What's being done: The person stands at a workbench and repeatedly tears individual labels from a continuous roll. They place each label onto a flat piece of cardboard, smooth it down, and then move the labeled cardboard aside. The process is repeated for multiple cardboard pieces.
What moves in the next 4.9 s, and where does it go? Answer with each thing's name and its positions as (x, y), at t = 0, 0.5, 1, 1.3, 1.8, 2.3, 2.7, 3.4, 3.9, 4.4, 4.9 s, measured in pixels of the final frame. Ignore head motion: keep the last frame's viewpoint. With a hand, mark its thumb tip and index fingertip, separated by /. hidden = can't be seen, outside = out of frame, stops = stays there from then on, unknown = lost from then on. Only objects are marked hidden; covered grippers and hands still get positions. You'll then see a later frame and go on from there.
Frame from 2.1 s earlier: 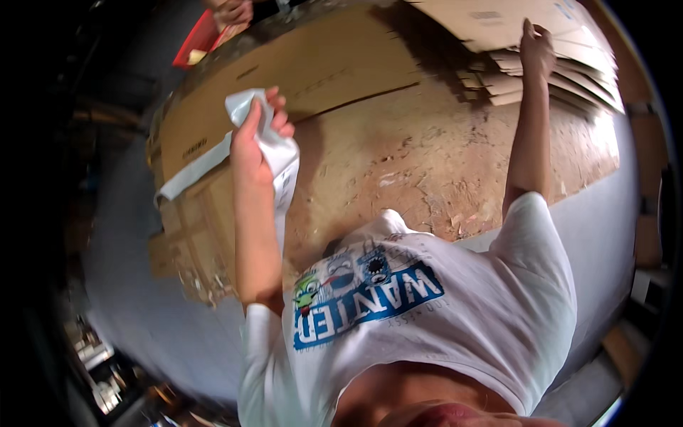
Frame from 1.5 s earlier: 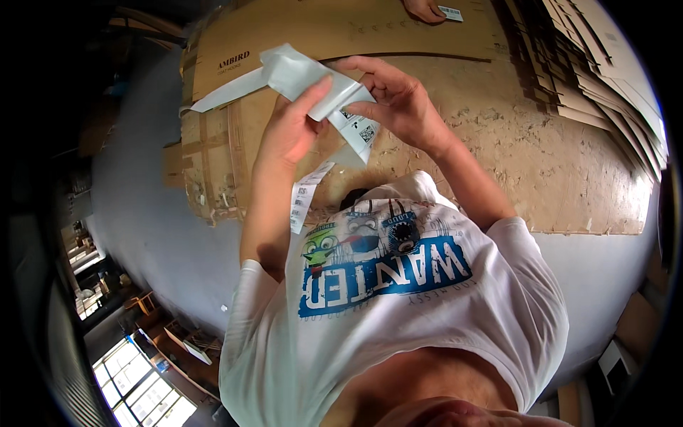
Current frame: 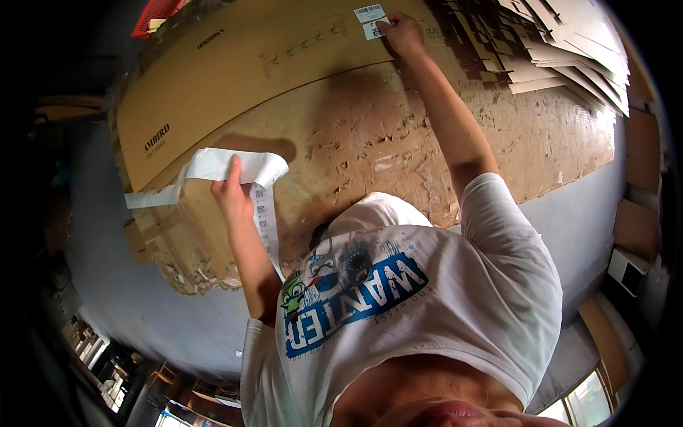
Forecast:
white label strip: (243, 168) (246, 164) (201, 207) (157, 258) (191, 215) (176, 226) (167, 214) (198, 250) (370, 77) (253, 133) (187, 183)
flat AMBIRD cardboard box: (256, 59) (256, 59) (239, 76) (227, 83) (213, 89) (239, 77) (237, 77) (241, 50) hidden outside (570, 17)
white QR code label: (375, 29) (374, 29) (383, 26) (385, 22) (404, 28) (386, 28) (386, 29) outside hidden hidden hidden
left hand: (235, 159)/(231, 153) (239, 155)/(236, 151) (182, 213)/(175, 203) (123, 274)/(121, 273) (138, 171)/(137, 171) (137, 176)/(134, 179) (130, 174)/(126, 179) (135, 268)/(138, 269) (397, 119)/(398, 116) (245, 86)/(270, 77) (114, 163)/(129, 138)
right hand: (376, 24)/(384, 22) (377, 24)/(385, 25) (383, 23)/(405, 25) (376, 22)/(407, 17) (410, 25)/(423, 24) (394, 32)/(407, 31) (391, 35)/(405, 39) (345, 58)/(328, 51) (576, 18)/(573, 16) outside (236, 215)/(205, 169)

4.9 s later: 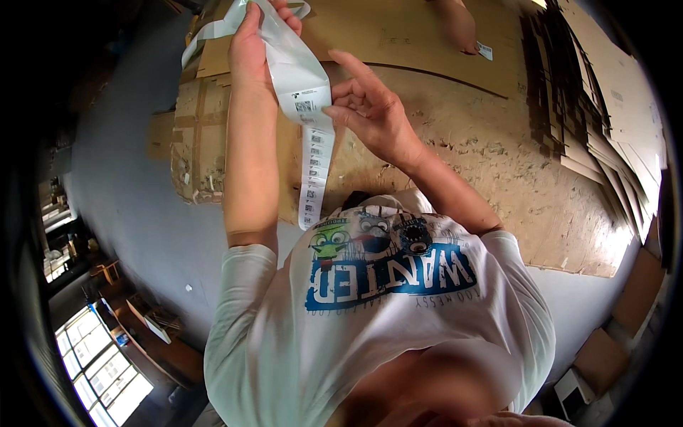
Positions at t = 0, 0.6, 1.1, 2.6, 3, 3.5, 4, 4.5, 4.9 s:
white label strip: (293, 69) (320, 91) (286, 102) (293, 110) (289, 157) (332, 148) (364, 162) (339, 152) (265, 174)
white QR code label: (305, 102) (331, 126) (462, 59) (487, 71) (487, 71) hidden hidden hidden hidden
white QR code label: hidden hidden hidden hidden hidden hidden (378, 166) (375, 149) (481, 66)
left hand: (248, 9)/(273, 3) (322, 92)/(337, 87) (285, 93)/(291, 86) (280, 103)/(280, 91) (280, 149)/(275, 130) (342, 148)/(344, 130) (363, 146)/(378, 133) (348, 148)/(351, 142) (254, 170)/(257, 161)
right hand: (332, 112)/(336, 61) (349, 118)/(343, 96) (471, 63)/(473, 59) (408, 86)/(412, 83) (492, 53)/(519, 45) (521, 161)/(539, 132) (396, 204)/(400, 166) (407, 166)/(408, 160) (488, 66)/(492, 60)

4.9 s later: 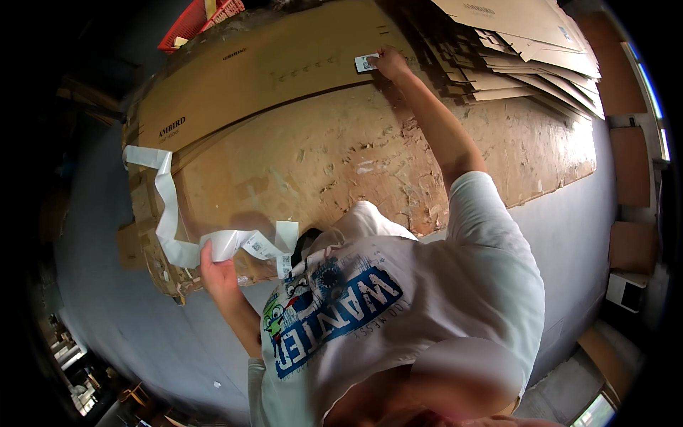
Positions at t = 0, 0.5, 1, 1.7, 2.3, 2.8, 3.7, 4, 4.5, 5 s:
white label strip: (219, 243) (223, 204) (229, 201) (229, 199) (229, 207) (216, 183) (177, 190) (180, 201) (174, 184) (161, 183)
flat AMBIRD cardboard box: (267, 73) (267, 73) (267, 73) (267, 73) (267, 73) (262, 69) (233, 89) (221, 96) (209, 96) (203, 99)
white QR code label: (366, 63) (357, 65) (357, 65) (356, 64) (363, 65) (363, 65) (365, 79) (346, 74) (332, 78) (321, 86)
left hand: (207, 242)/(208, 235) (216, 201)/(213, 194) (218, 194)/(220, 190) (216, 191)/(214, 185) (219, 199)/(219, 186) (192, 168)/(192, 161) (153, 156)/(155, 161) (150, 158)/(148, 159) (144, 150)/(140, 151) (134, 155)/(133, 155)
right hand: (367, 58)/(369, 52) (357, 62)/(363, 57) (360, 61)/(368, 56) (365, 68)/(367, 62) (393, 71)/(409, 72) (400, 77)/(410, 76) (424, 94)/(428, 98) (409, 86)/(415, 90) (401, 87)/(405, 89) (377, 99)/(381, 93)

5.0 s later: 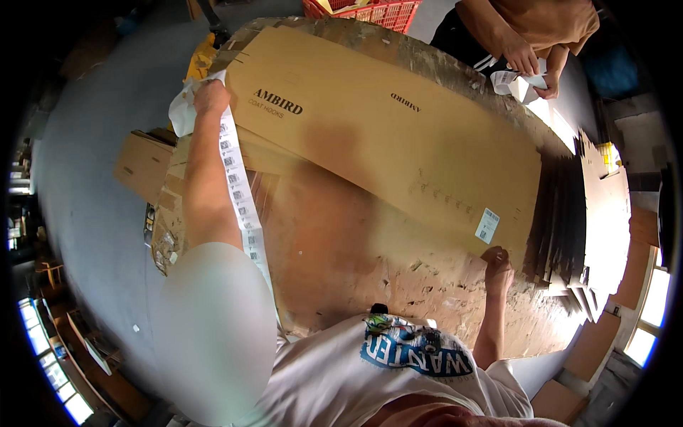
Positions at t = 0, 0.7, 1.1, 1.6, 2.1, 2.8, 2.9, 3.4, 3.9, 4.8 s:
white label strip: (229, 149) (142, 248) (189, 297) (190, 283) (189, 294) (420, 322) (418, 322) (379, 337) (404, 360) (407, 378)
flat AMBIRD cardboard box: (384, 139) (366, 194) (403, 215) (400, 240) (398, 232) (610, 323) (616, 293) (607, 256) (601, 283) (601, 283)
white QR code label: (485, 233) (491, 216) (513, 199) (492, 229) (495, 223) (580, 261) (589, 265) (623, 285) hidden hidden
left hand: (220, 91)/(218, 89) (133, 216)/(130, 204) (178, 280)/(174, 268) (174, 266)/(170, 268) (166, 263)/(159, 258) (432, 329)/(424, 297) (433, 323)/(427, 295) (391, 331)/(380, 305) (419, 359)/(421, 331) (408, 364)/(415, 357)
right hand: (495, 256)/(498, 250) (440, 259)/(424, 244) (489, 253)/(509, 239) (512, 244)/(515, 239) (492, 277)/(471, 262) (570, 318)/(578, 309) (589, 291)/(591, 285) (590, 270)/(589, 274) (541, 295)/(547, 280) (430, 381)/(432, 379)

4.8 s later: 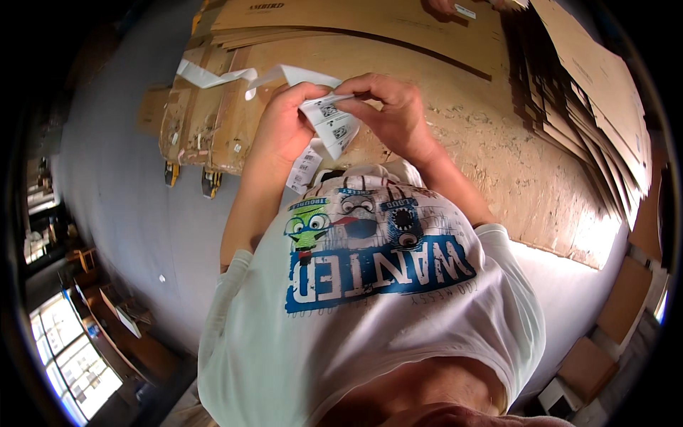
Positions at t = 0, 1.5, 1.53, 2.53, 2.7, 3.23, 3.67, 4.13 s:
white label strip: (315, 101) (316, 82) (315, 83) (293, 86) (296, 63) (331, 81) (347, 89) (297, 102)
white QR code label: (326, 110) (464, 47) (463, 47) (459, 34) (459, 34) hidden hidden hidden
white QR code label: hidden hidden hidden hidden hidden (345, 90) (351, 95) (478, 47)
left hand: (314, 86)/(326, 85) (309, 69)/(308, 69) (308, 69)/(308, 70) (278, 71)/(279, 66) (284, 54)/(289, 49) (319, 70)/(332, 68) (334, 80)/(338, 76) (285, 88)/(292, 85)
right hand: (345, 104)/(340, 92) (467, 50)/(472, 51) (467, 51)/(473, 52) (406, 60)/(419, 43) (346, 77)/(345, 50) (359, 91)/(353, 56) (367, 94)/(362, 84) (481, 42)/(484, 42)

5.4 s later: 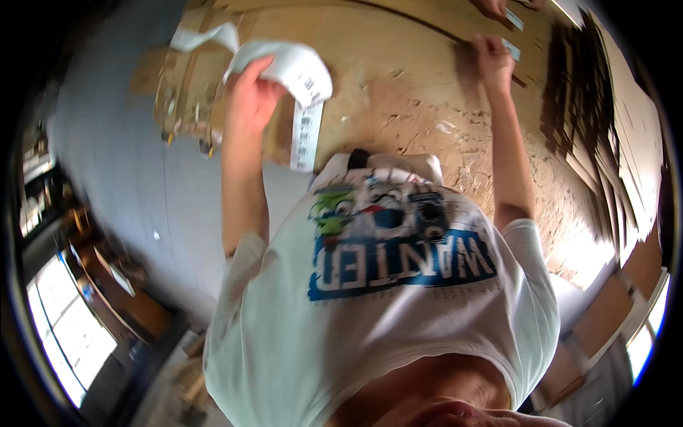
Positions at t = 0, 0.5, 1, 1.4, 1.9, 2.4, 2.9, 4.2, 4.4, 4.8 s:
white label strip: (283, 64) (278, 126) (298, 93) (310, 72) (326, 72) (213, 60) (314, 52) (310, 55) (304, 56) (324, 45)
white QR code label: (511, 49) (495, 44) (495, 44) (495, 44) (495, 44) hidden hidden hidden hidden hidden
white QR code label: hidden (276, 123) (299, 97) (323, 88) (351, 87) (443, 83) (495, 48) stops
left hand: (263, 61)/(270, 50) (256, 104)/(261, 83) (294, 78)/(310, 77) (308, 65)/(324, 66) (329, 72)/(340, 74) (179, 48)/(187, 49) (310, 42)/(312, 43) (312, 48)/(315, 50) (308, 49)/(312, 47) (320, 32)/(336, 39)
right hand: (469, 37)/(473, 38) (285, 127)/(265, 74) (307, 95)/(301, 83) (336, 78)/(332, 72) (365, 86)/(364, 79) (451, 80)/(453, 81) (497, 47)/(503, 50) (494, 48)/(516, 56) (490, 49)/(507, 54) (352, 73)/(353, 41)

